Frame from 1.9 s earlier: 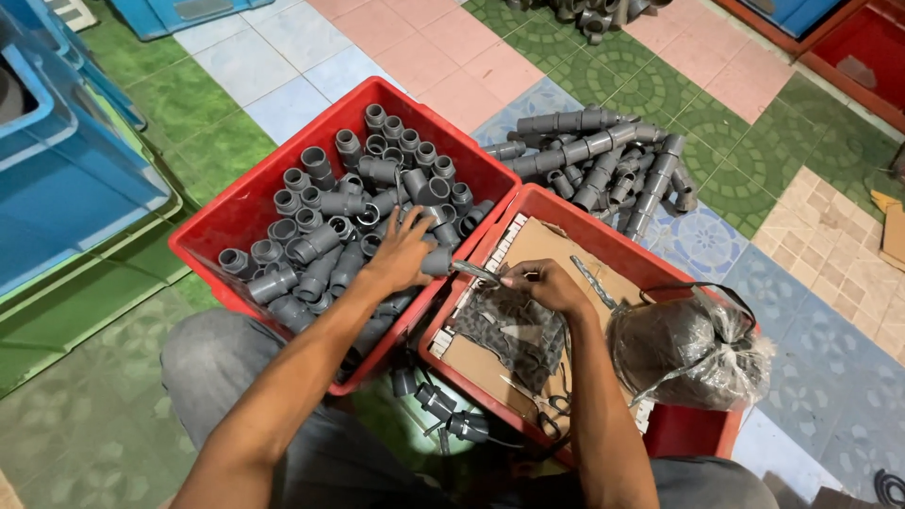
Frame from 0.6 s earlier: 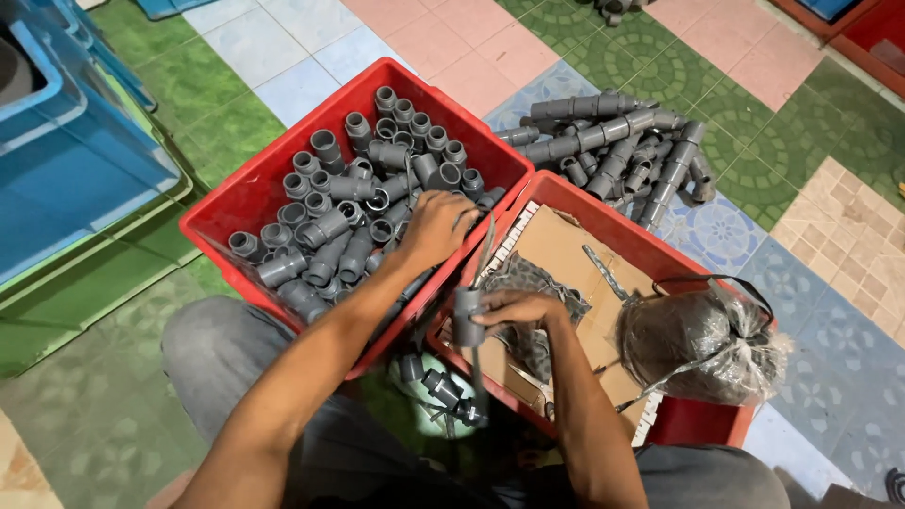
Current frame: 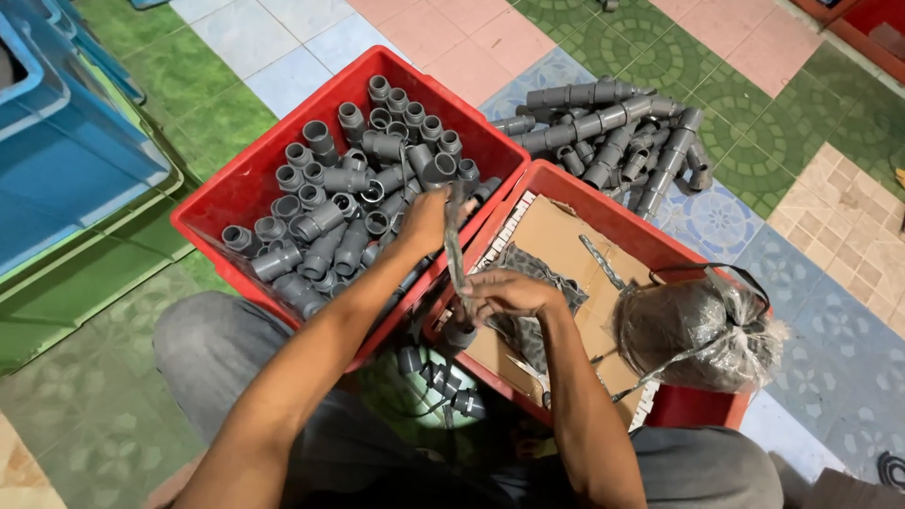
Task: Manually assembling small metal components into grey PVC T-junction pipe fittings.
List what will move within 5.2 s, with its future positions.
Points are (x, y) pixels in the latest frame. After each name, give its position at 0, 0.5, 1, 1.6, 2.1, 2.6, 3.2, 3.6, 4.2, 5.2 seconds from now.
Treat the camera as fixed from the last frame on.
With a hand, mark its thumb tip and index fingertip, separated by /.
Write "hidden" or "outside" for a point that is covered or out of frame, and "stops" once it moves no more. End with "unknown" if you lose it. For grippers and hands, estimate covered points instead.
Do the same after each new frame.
grey plastic tying strip: (454, 247) (489, 220) (477, 223) (499, 249) (502, 250) (459, 250) (450, 246) (558, 251) (488, 259) (448, 217)
grey PVC pipe fitting: (458, 332) (466, 320) (465, 339) (452, 353) (448, 328) (456, 388) (432, 370) stops
left hand: (471, 216)/(459, 210) (482, 305)/(472, 271) (485, 229)/(488, 235) (463, 332)/(455, 332) (468, 322)/(473, 321) (460, 296)/(445, 299) (502, 321)/(486, 318) (481, 334)/(478, 334) (466, 317)/(469, 307) (374, 268)/(371, 264)
right hand: (465, 293)/(447, 295) (499, 240)/(488, 245) (470, 321)/(472, 326) (505, 240)/(476, 249) (451, 354)/(455, 341) (455, 362)/(460, 374) (502, 279)/(504, 283) (559, 246)/(562, 249) (482, 364)/(508, 345) (379, 284)/(387, 276)

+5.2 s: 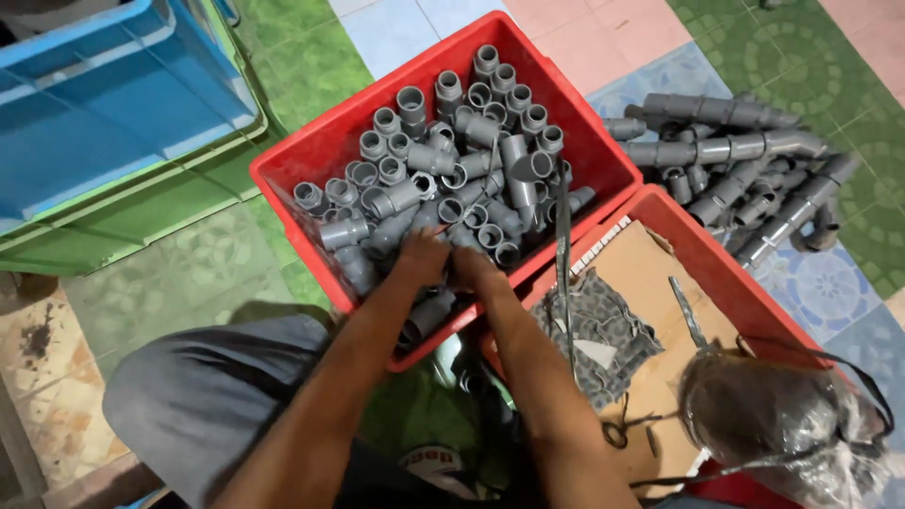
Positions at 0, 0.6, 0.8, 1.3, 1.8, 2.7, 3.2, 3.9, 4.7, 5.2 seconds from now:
grey plastic tying strip: (563, 269) (563, 269) (563, 269) (563, 269) (580, 295) (602, 309) (590, 313) (596, 311) (602, 314) (535, 281)
grey PVC pipe fitting: hidden (454, 261) (476, 251) (526, 247) (518, 254) (536, 277) (538, 294) (540, 289) (550, 282) (564, 291)
left hand: (444, 264)/(441, 259) (442, 275)/(441, 253) (486, 270)/(463, 229) (520, 291)/(524, 240) (507, 280)/(520, 241) (513, 301)/(534, 267) (512, 317)/(542, 284) (517, 308)/(545, 277) (528, 302)/(553, 263) (517, 270)/(517, 264)
right hand: (444, 281)/(453, 272) (450, 281)/(449, 256) (485, 280)/(479, 243) (509, 279)/(530, 245) (565, 255)/(570, 246) (606, 305)/(596, 296) (574, 295)/(570, 289) (576, 297)/(573, 289) (563, 324)/(576, 276) (566, 328)/(572, 301)

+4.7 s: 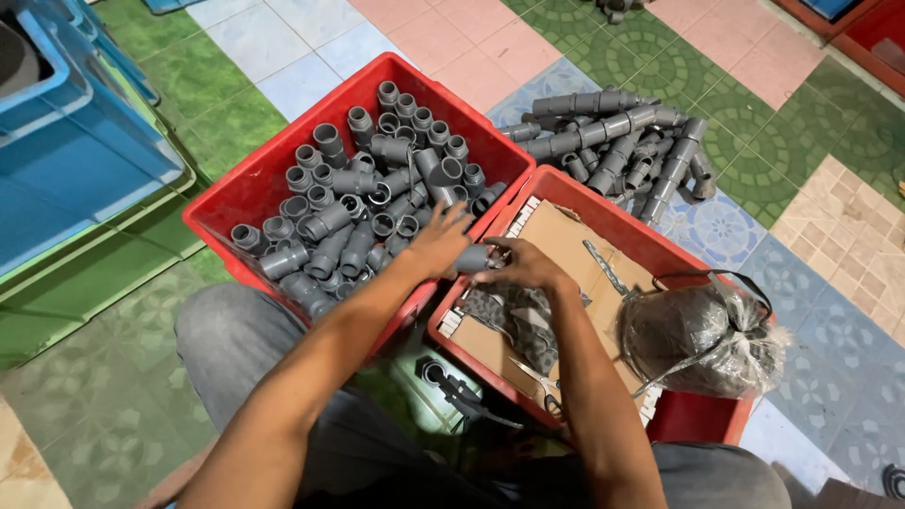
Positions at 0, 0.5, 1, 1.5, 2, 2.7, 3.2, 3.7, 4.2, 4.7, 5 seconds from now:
grey plastic tying strip: (501, 259) (449, 252) (474, 256) (504, 231) (489, 240) (493, 248) (465, 209) (472, 266) (486, 279) (480, 277) (477, 267)
grey PVC pipe fitting: (471, 259) (481, 260) (461, 347) (463, 327) (460, 324) (444, 361) (433, 364) stops
left hand: (453, 277)/(467, 240) (441, 255)/(440, 250) (470, 215)/(478, 214) (479, 259)/(487, 276) (491, 219)/(494, 214) (475, 297)/(482, 297) (476, 263)/(467, 269) (482, 223)/(474, 226) (480, 227)/(468, 242) (475, 238)/(465, 245) (481, 251)/(477, 249)
right hand: (479, 282)/(486, 243) (481, 283)/(485, 264) (453, 295)/(460, 317) (550, 197)/(527, 201) (464, 295)/(478, 309) (475, 286)/(465, 300) (465, 287)/(455, 301) (536, 353)/(530, 351) (517, 323)/(525, 328) (512, 315)/(517, 326) (488, 284)/(489, 296)

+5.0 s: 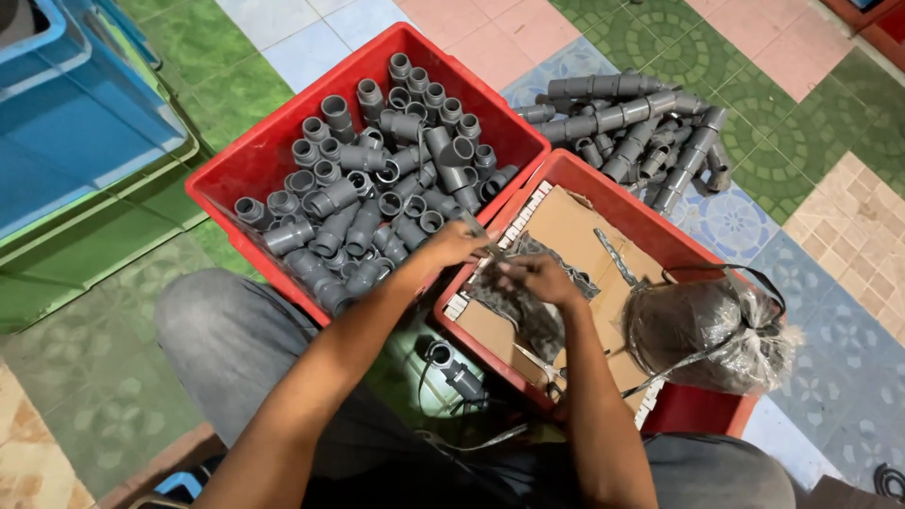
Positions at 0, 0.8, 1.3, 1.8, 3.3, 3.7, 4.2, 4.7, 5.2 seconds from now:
grey plastic tying strip: (498, 254) (534, 242) (534, 242) (534, 242) (539, 259) (573, 332) (576, 370) (537, 249) (544, 201)
grey PVC pipe fitting: hidden hidden (393, 261) (502, 232) (476, 222) (502, 245) (513, 246) (505, 316) (491, 308)
left hand: (494, 237)/(488, 234) (390, 294)/(377, 274) (393, 247)/(378, 260) (494, 256)/(501, 218) (461, 236)/(472, 206) (480, 257)/(497, 228) (475, 237)/(468, 238) (509, 220)/(506, 217) (524, 241)/(523, 270)
right hand: (500, 271)/(500, 284) (379, 298)/(387, 273) (386, 277)/(395, 254) (518, 213)/(496, 224) (545, 277)/(545, 271) (502, 264)/(513, 238) (502, 273)/(511, 275) (492, 262)/(480, 283) (506, 278)/(505, 251)

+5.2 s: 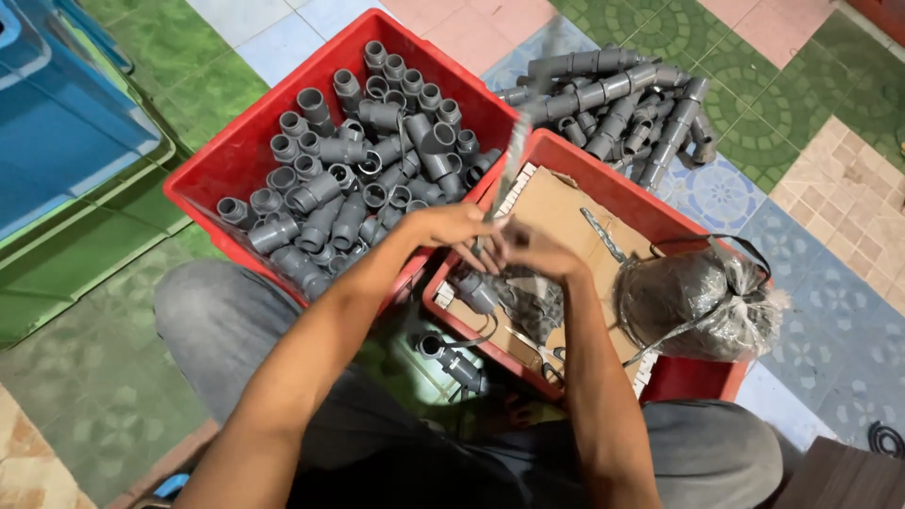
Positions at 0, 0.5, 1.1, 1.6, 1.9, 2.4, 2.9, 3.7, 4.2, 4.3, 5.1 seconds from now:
grey plastic tying strip: (509, 177) (483, 215) (492, 236) (469, 281) (473, 232) (470, 257) (497, 255) (480, 328) (490, 317) (485, 314) (577, 367)
grey PVC pipe fitting: (477, 293) (473, 301) (457, 368) (452, 350) (485, 376) (478, 369) (474, 369) hidden hidden hidden hidden
left hand: (505, 224)/(507, 252) (491, 219)/(490, 201) (509, 312)/(500, 336) (488, 262)/(490, 277) (477, 274)/(468, 287) (489, 230)/(487, 250) (489, 219)/(484, 221) (478, 290)/(477, 289) (491, 298)/(491, 293) (486, 279)/(490, 277) (348, 263)/(343, 261)
right hand: (489, 262)/(488, 235) (472, 251)/(482, 271) (491, 242)/(482, 256) (450, 328)/(438, 322) (445, 339)/(465, 358) (458, 321)/(458, 322) (501, 238)/(493, 257) (472, 306)/(472, 302) (480, 239)/(483, 241) (470, 232)/(473, 234) (358, 252)/(374, 255)

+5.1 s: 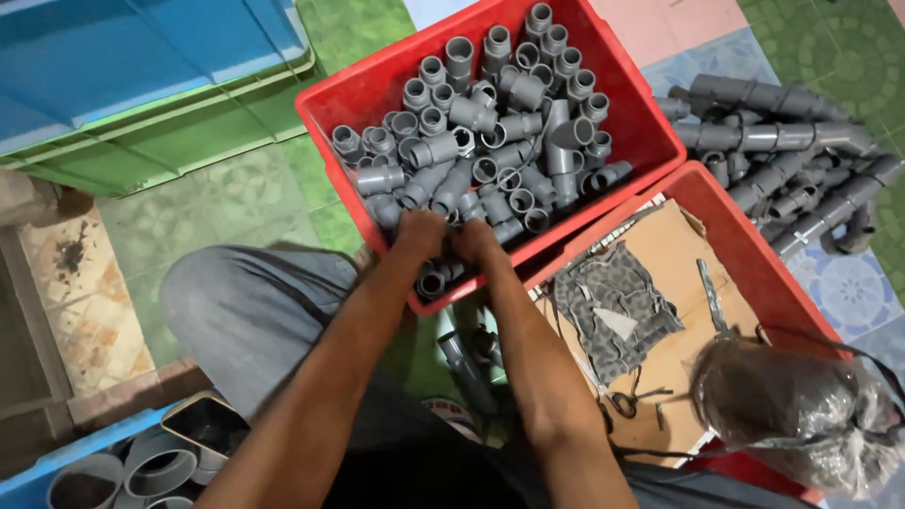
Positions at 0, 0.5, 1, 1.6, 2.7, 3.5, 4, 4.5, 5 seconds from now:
grey plastic tying strip: (658, 454) (658, 454) (627, 406) (596, 358) (675, 354) (699, 371) (703, 404) (715, 386) (734, 391)
grey PVC pipe fitting: hidden (484, 226) (580, 256) (605, 283) (625, 302) (609, 275) (604, 290) (606, 263) (602, 251)
left hand: (439, 240)/(435, 235) (488, 222)/(469, 215) (560, 259)/(604, 227) (574, 297)/(593, 265) (599, 317)/(616, 285) (592, 293)/(613, 258) (587, 305)/(605, 274) (586, 279)/(606, 249) (587, 267)/(605, 233)
right hand: (449, 229)/(461, 235) (477, 203)/(485, 199) (592, 226)/(585, 233) (599, 298)/(612, 290) (710, 254)/(698, 254) (681, 289)/(666, 288) (677, 300)/(687, 273) (680, 292)/(675, 282) (695, 317)/(683, 311)

